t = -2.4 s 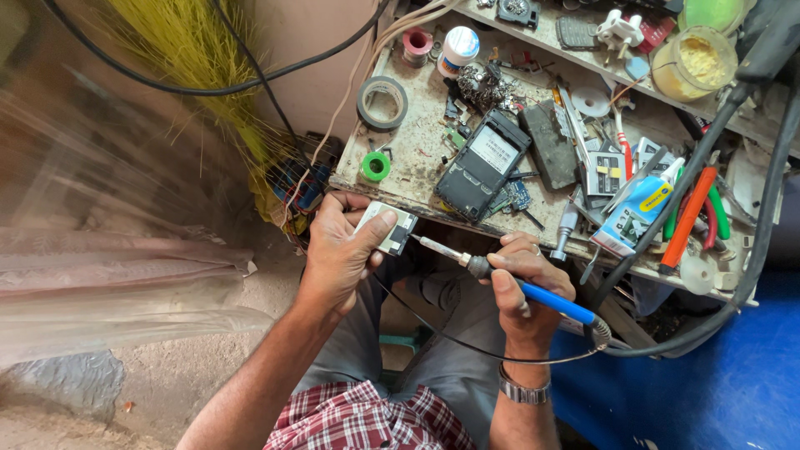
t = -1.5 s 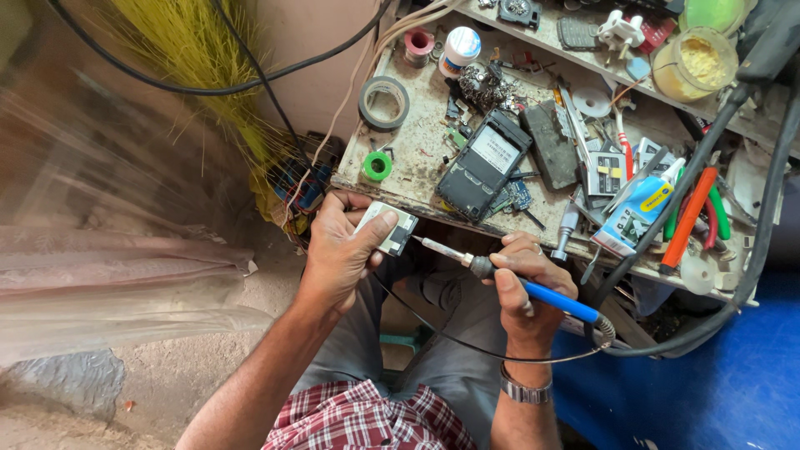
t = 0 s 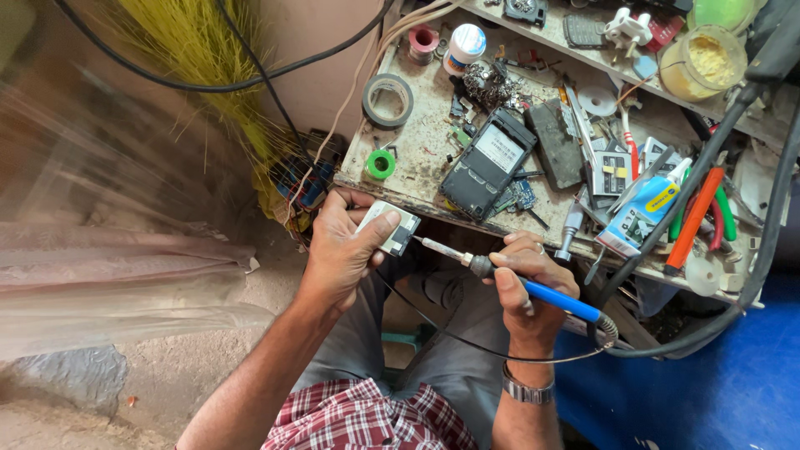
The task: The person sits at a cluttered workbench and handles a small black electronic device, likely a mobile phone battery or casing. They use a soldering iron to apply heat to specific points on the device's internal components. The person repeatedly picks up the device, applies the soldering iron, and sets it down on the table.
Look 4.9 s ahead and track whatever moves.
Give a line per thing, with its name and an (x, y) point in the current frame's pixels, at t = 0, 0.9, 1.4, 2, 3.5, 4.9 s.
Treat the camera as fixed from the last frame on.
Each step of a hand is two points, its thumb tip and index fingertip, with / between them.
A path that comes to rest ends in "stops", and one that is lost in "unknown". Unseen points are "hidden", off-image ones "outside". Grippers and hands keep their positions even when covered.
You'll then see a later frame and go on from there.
small white and black phone battery: (390, 228) (390, 228) (389, 228) (389, 229) (390, 230) (393, 293)
blue-handled soldering iron: (502, 275) (501, 278) (502, 278) (501, 277) (501, 278) (471, 353)
left hand: (392, 214)/(372, 201) (392, 214)/(371, 200) (391, 214)/(372, 201) (392, 215)/(373, 201) (392, 216)/(372, 201) (389, 280)/(382, 256)
right hand: (500, 271)/(496, 257) (498, 274)/(494, 259) (500, 273)/(494, 260) (499, 273)/(494, 259) (500, 275)/(495, 260) (409, 335)/(447, 366)

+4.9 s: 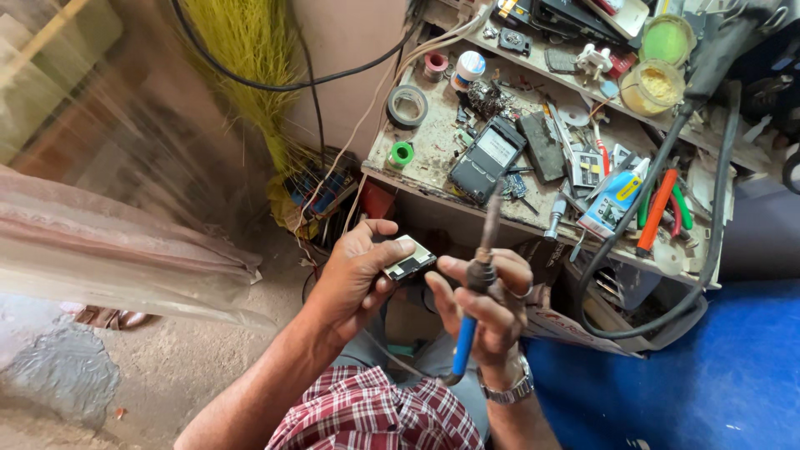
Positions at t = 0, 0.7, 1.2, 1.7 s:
small white and black phone battery: (406, 257) (412, 246) (441, 242) (447, 225)
blue-handled soldering iron: (478, 288) (477, 267) (489, 253) (483, 251)
left hand: (404, 243)/(395, 229) (398, 255)/(402, 239) (395, 290)/(383, 271) (433, 364)/(419, 334)
right hand: (424, 281)/(459, 293) (438, 285)/(471, 259) (446, 259)/(482, 249) (448, 240)/(475, 246)

